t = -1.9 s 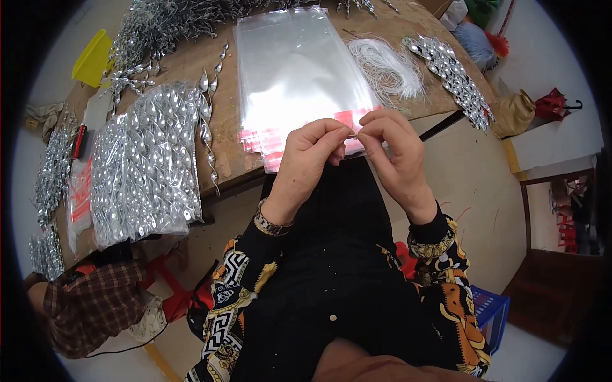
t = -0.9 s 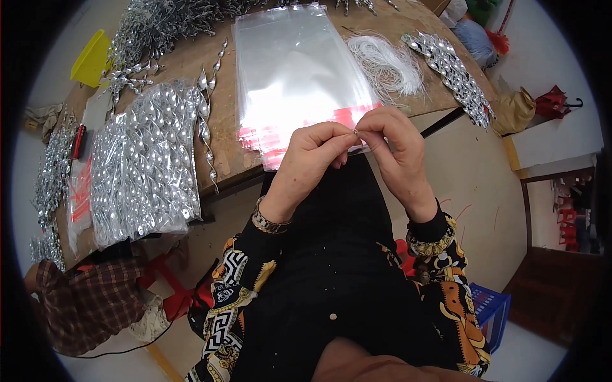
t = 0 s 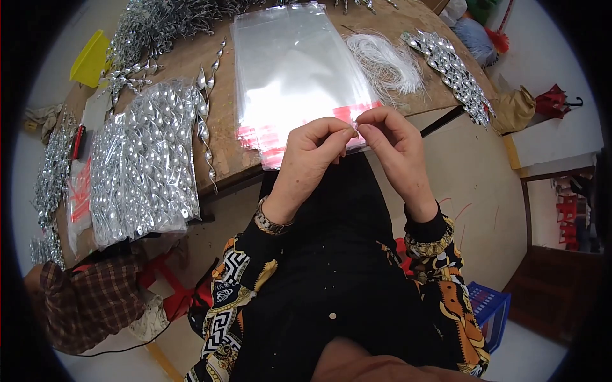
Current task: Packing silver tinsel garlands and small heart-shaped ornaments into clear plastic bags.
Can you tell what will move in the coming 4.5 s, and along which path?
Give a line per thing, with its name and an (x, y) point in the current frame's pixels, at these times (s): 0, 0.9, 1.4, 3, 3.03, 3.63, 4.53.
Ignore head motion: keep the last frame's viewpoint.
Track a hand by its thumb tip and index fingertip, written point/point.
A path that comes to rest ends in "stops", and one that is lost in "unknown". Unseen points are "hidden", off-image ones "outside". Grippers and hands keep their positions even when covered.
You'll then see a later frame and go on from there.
right hand: (365, 128)/(361, 123) (365, 132)/(363, 129) (363, 132)/(362, 127) (364, 130)/(363, 128) (364, 130)/(364, 128) (372, 124)/(371, 122) (417, 111)/(368, 115)

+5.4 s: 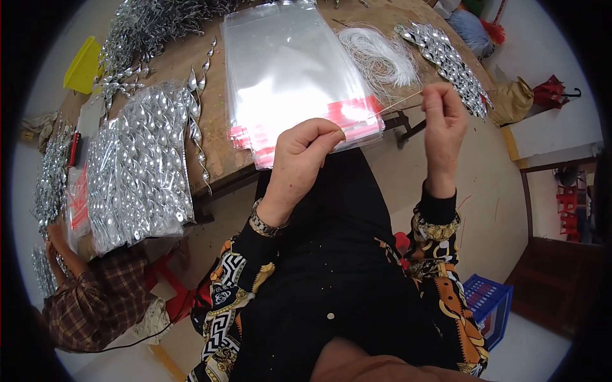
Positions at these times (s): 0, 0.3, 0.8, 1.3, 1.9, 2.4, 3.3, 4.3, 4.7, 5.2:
thin white string: (384, 110) (389, 114) (386, 115) (396, 108) (387, 116) (407, 108) (350, 122) hidden hidden hidden
silver spiral ornament: hidden hidden hidden hidden hidden hidden (319, 154) (452, 109) (459, 75) (455, 72)
left hand: (337, 134)/(343, 137) (353, 139)/(358, 144) (365, 133)/(372, 133) (362, 139)/(368, 143) (372, 120)/(382, 123) (366, 140)/(373, 142) (322, 114)/(330, 114) (339, 115)/(339, 88) (345, 129)/(353, 124) (343, 132)/(352, 127)
right hand: (427, 90)/(421, 94) (423, 89)/(417, 94) (402, 98)/(400, 102) (419, 81)/(419, 86) (395, 103)/(396, 105) (433, 84)/(433, 88) (377, 128)/(370, 119) (447, 94)/(447, 98) (446, 57)/(450, 59) (429, 53)/(435, 52)

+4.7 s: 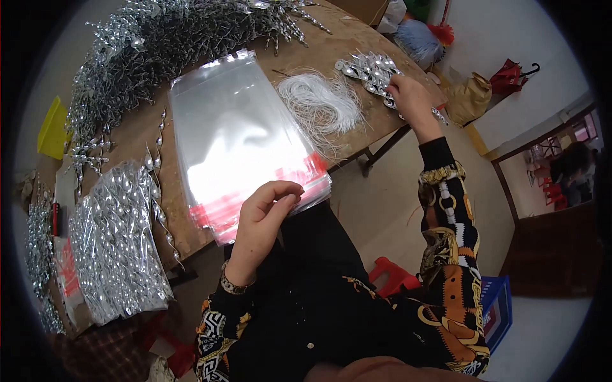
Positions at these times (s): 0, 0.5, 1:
left hand: (290, 198)/(298, 189) (289, 201)/(298, 193) (270, 207)/(270, 194)
right hand: (390, 85)/(396, 85) (375, 83)/(381, 80) (367, 84)/(371, 79)

